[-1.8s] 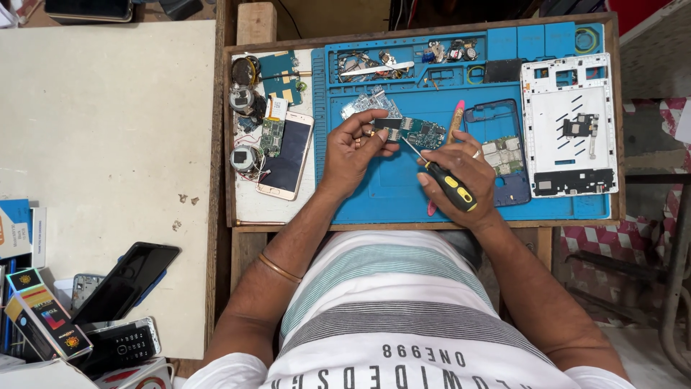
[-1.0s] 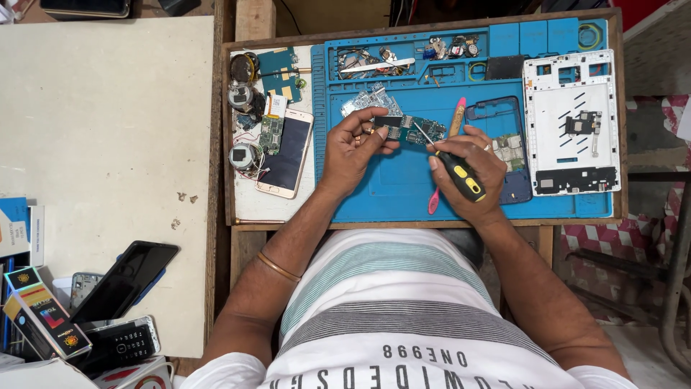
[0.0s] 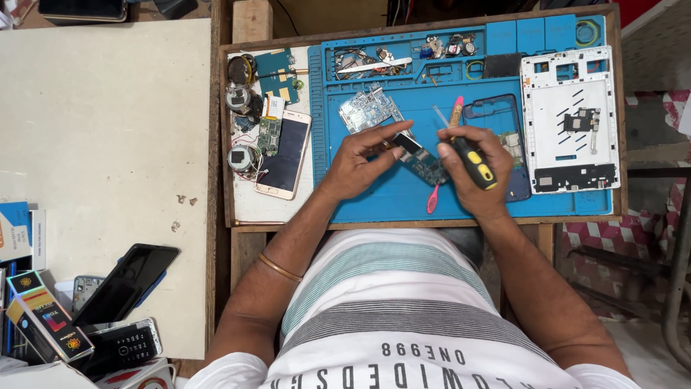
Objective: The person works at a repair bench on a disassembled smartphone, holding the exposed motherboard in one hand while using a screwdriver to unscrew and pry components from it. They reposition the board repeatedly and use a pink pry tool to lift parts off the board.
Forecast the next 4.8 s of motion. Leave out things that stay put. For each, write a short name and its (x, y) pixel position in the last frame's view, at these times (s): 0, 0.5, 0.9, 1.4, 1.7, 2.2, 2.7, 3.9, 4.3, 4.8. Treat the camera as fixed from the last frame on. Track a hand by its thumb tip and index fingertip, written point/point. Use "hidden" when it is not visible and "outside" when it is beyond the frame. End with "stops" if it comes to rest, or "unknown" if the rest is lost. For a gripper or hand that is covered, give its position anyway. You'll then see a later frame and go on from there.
green phone motherboard: (419, 159) (410, 166) (414, 158) (413, 156) (412, 155) (412, 155) (412, 157) (410, 165) (407, 151) (418, 151)
black and yellow screwdriver: (465, 151) (448, 166) (457, 160) (456, 159) (455, 161) (456, 160) (458, 161) (453, 166) (452, 167) (467, 158)
left hand: (399, 155)/(407, 125) (401, 152)/(399, 109) (401, 159)/(405, 129) (400, 157)/(405, 130) (400, 155)/(404, 130) (399, 153)/(403, 134) (400, 156)/(402, 137) (401, 151)/(404, 148) (388, 136)/(390, 131) (396, 150)/(400, 127)
right hand: (443, 148)/(450, 133) (422, 165)/(428, 153) (427, 157)/(436, 146) (429, 156)/(436, 145) (428, 159)/(434, 149) (428, 160)/(435, 148) (429, 159)/(435, 149) (425, 167)/(431, 156) (422, 170)/(430, 156) (438, 152)/(446, 144)

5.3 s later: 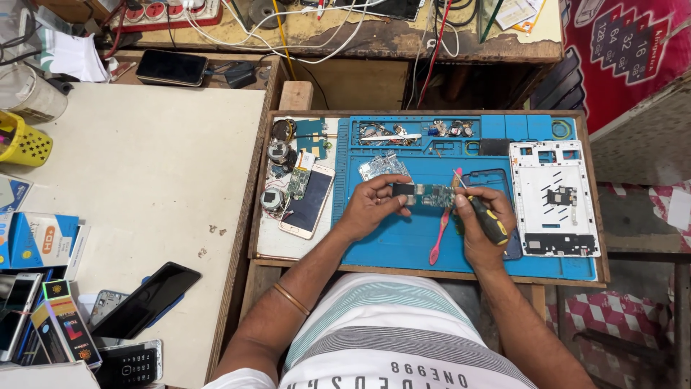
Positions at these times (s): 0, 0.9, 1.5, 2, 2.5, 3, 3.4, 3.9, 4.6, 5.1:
green phone motherboard: (424, 194) (418, 180) (418, 181) (419, 183) (414, 177) (416, 181) stops
black and yellow screwdriver: (483, 213) (469, 222) (460, 209) (455, 208) (451, 212) (453, 209) (454, 210) (453, 213) (445, 214) (454, 210)
left hand: (402, 199)/(409, 180) (398, 189)/(401, 168) stops
right hand: (460, 199)/(468, 192) (453, 213)/(468, 210) (445, 210)/(456, 198) (443, 211)/(450, 197) (440, 214)/(445, 201) (443, 211)/(448, 198) (442, 211)/(447, 198) (441, 213)/(445, 201) (434, 217)/(439, 202) (442, 211)/(447, 198)

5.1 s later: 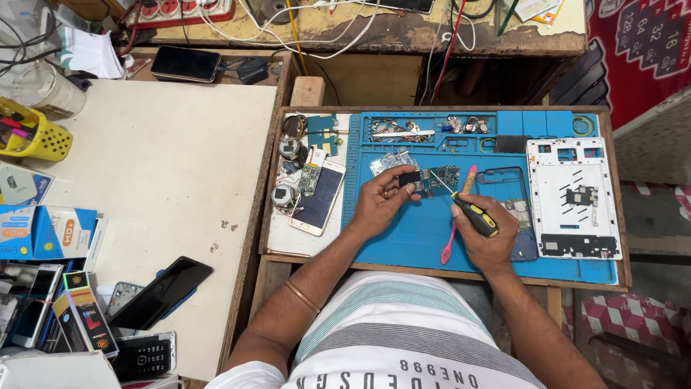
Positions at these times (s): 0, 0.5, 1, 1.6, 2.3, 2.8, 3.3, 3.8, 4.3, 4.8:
green phone motherboard: (430, 179) (430, 181) (423, 172) (419, 167) (417, 167) (422, 172) (418, 167) (433, 196) stops
black and yellow screwdriver: (466, 209) (467, 207) (472, 206) (480, 202) (480, 200) (474, 201) (481, 203) (470, 195) (458, 198) (461, 199)
left hand: (410, 188)/(415, 167) (411, 189)/(415, 169) (405, 183)/(408, 163) (402, 180)/(402, 160) (399, 179)/(400, 159) (404, 182)/(406, 163) (400, 178)/(401, 159) (412, 198)/(421, 181) (411, 198)/(421, 181) (414, 201)/(419, 175)
right hand: (455, 209)/(460, 196) (455, 209)/(461, 197) (459, 206)/(466, 195) (465, 202)/(473, 191) (468, 201)/(475, 190) (461, 203)/(469, 191) (467, 206)/(478, 192) (445, 213)/(463, 185) (434, 220)/(448, 187) (439, 219)/(452, 189)

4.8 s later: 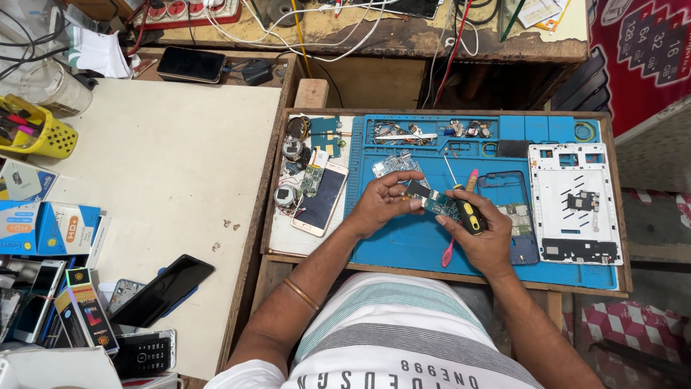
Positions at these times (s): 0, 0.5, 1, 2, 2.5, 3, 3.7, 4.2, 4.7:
green phone motherboard: (434, 201) (433, 202) (431, 200) (432, 221) (433, 226) (435, 224) stops
black and yellow screwdriver: (462, 202) (462, 202) (460, 201) (463, 201) (451, 216) stops
left hand: (416, 204)/(421, 178) (418, 209)/(423, 186) (417, 205)/(422, 176) (420, 207)/(429, 192) (421, 215)/(430, 196) (422, 214)/(426, 206) stops
right hand: (440, 222)/(453, 192) (442, 223)/(455, 191) (442, 221)/(453, 192) (454, 212)/(453, 196) (437, 219)/(437, 209) (442, 216)/(443, 209) stops

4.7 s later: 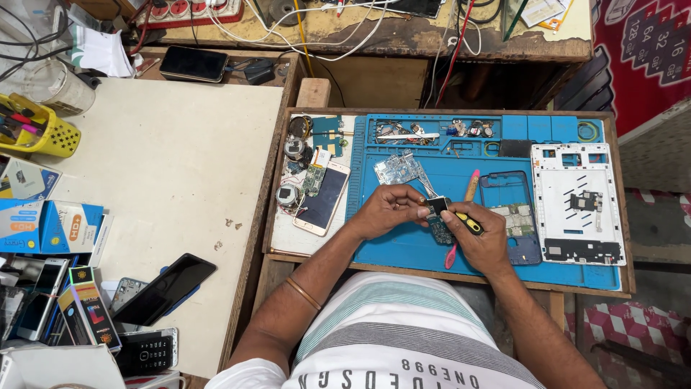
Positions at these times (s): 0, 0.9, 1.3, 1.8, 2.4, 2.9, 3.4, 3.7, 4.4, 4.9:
green phone motherboard: (438, 220) (430, 190) (424, 180) (423, 177) (421, 179) (422, 184) (423, 186) (419, 179) (417, 176) (409, 167)
black and yellow screwdriver: (457, 215) (479, 195) (461, 212) (453, 212) (454, 213) (464, 207) (461, 208) (467, 205) (458, 210) (461, 209)
left hand: (420, 211)/(424, 205) (407, 184)/(410, 185) (401, 178)/(401, 179) (400, 177)/(401, 177) (401, 176)/(401, 177) (404, 180)/(403, 180) (405, 180)/(404, 181) (399, 175)/(399, 176) (396, 172)/(395, 175) (389, 167)/(386, 171)
right hand: (445, 216)/(445, 211) (475, 206)/(486, 187) (454, 218)/(462, 204) (447, 218)/(453, 203) (448, 218)/(452, 204) (457, 211)/(462, 198) (454, 213)/(460, 199) (459, 209)/(465, 196) (452, 215)/(457, 203) (455, 213)/(461, 202)

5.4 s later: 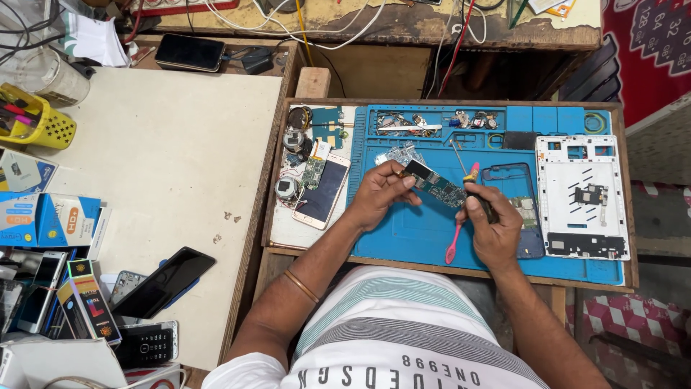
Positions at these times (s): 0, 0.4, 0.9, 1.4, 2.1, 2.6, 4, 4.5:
green phone motherboard: (434, 185) (437, 190) (439, 193) (441, 193) (442, 191) (443, 190) (433, 198) (436, 200)
black and yellow screwdriver: (474, 188) (466, 194) (469, 192) (470, 190) (472, 190) (476, 188) (456, 196) (456, 197)
left hand: (409, 180)/(410, 180) (414, 187)/(414, 188) (420, 194)/(417, 195) (420, 193)/(419, 192) (423, 199)/(430, 168) (424, 206)/(430, 172) (413, 186)/(424, 172) (419, 190)/(428, 168)
right hand: (470, 200)/(466, 188) (466, 204)/(459, 196) (468, 199)/(462, 192) (469, 199)/(463, 192) (471, 195)/(465, 189) (473, 191)/(466, 188) (430, 219)/(445, 191) (430, 217)/(446, 190)

